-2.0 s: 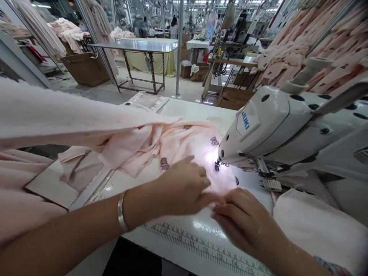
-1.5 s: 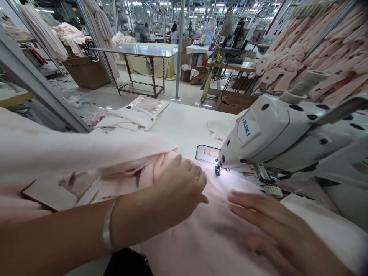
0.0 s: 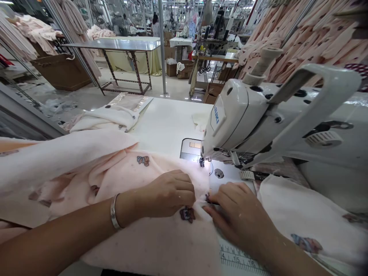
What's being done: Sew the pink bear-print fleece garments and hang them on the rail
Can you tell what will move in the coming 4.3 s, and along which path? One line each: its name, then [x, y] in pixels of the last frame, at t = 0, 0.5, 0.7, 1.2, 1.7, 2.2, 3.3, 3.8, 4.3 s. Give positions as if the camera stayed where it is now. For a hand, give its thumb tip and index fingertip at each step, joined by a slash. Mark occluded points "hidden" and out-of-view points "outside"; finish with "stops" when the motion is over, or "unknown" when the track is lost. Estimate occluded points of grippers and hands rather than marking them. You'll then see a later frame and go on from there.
pink bear-print fleece garment: [127, 176] [127, 177] [127, 177] [131, 161] [131, 155] [126, 156] [139, 138] [138, 148] [141, 149]
left hand: [190, 197]/[187, 208] [195, 190]/[199, 196] [191, 189]/[203, 193] [192, 167]/[198, 169] [193, 160]/[197, 162] [196, 162]/[196, 151] [195, 144]/[199, 132] [199, 168]/[199, 162] [199, 174]/[200, 162]
right hand: [212, 204]/[214, 206] [219, 203]/[222, 214] [219, 200]/[222, 210] [213, 179]/[215, 183] [215, 182]/[212, 179] [220, 185]/[214, 181] [219, 178]/[213, 165] [208, 180]/[201, 176] [209, 187]/[202, 185]

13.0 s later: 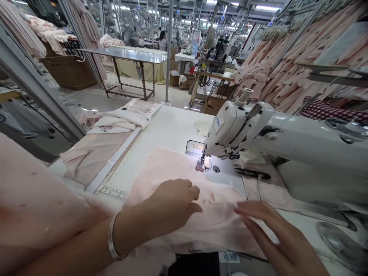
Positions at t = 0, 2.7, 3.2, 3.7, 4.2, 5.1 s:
pink bear-print fleece garment: [147, 195] [147, 216] [146, 206] [144, 208] [146, 191] [155, 186]
small pale pink fleece piece: [213, 215] [192, 218] [189, 208] [186, 207] [195, 205] [186, 155]
left hand: [195, 203]/[191, 199] [207, 190]/[206, 175] [202, 182]/[204, 169] [204, 176]/[205, 166] [206, 211]/[204, 186] [195, 157]/[201, 145]

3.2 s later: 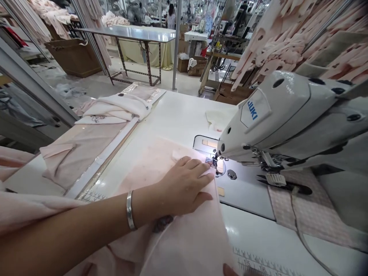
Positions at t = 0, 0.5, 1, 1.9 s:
pink bear-print fleece garment: [135, 222] [134, 222] [136, 202] [150, 193]
small pale pink fleece piece: [193, 230] [189, 224] [200, 225] [192, 155]
left hand: [212, 194]/[215, 176] [215, 185]/[216, 171] [216, 239]/[215, 199] [203, 158]/[212, 142]

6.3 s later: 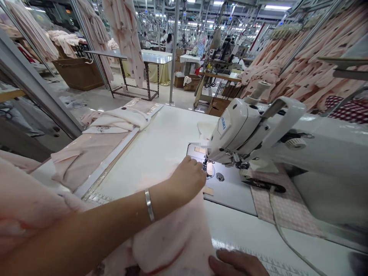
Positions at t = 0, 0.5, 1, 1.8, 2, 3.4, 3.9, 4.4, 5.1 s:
pink bear-print fleece garment: [158, 234] [165, 226] [161, 217] [151, 202] [153, 195] [135, 228] outside outside [140, 220]
left hand: [198, 181]/[197, 182] [212, 196]/[209, 174] [208, 179]/[198, 178] [208, 242]/[209, 216] [201, 213]/[207, 197] [189, 168]/[188, 169] unknown

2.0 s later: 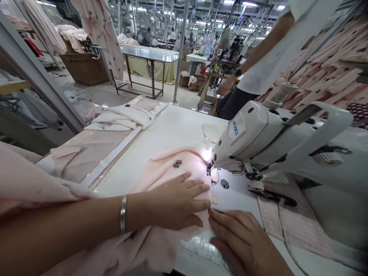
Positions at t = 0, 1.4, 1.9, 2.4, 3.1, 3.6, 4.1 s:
pink bear-print fleece garment: [152, 199] [131, 234] hidden hidden [137, 227] [140, 224] [139, 203]
left hand: [203, 223]/[210, 205] [192, 172]/[191, 174] unknown

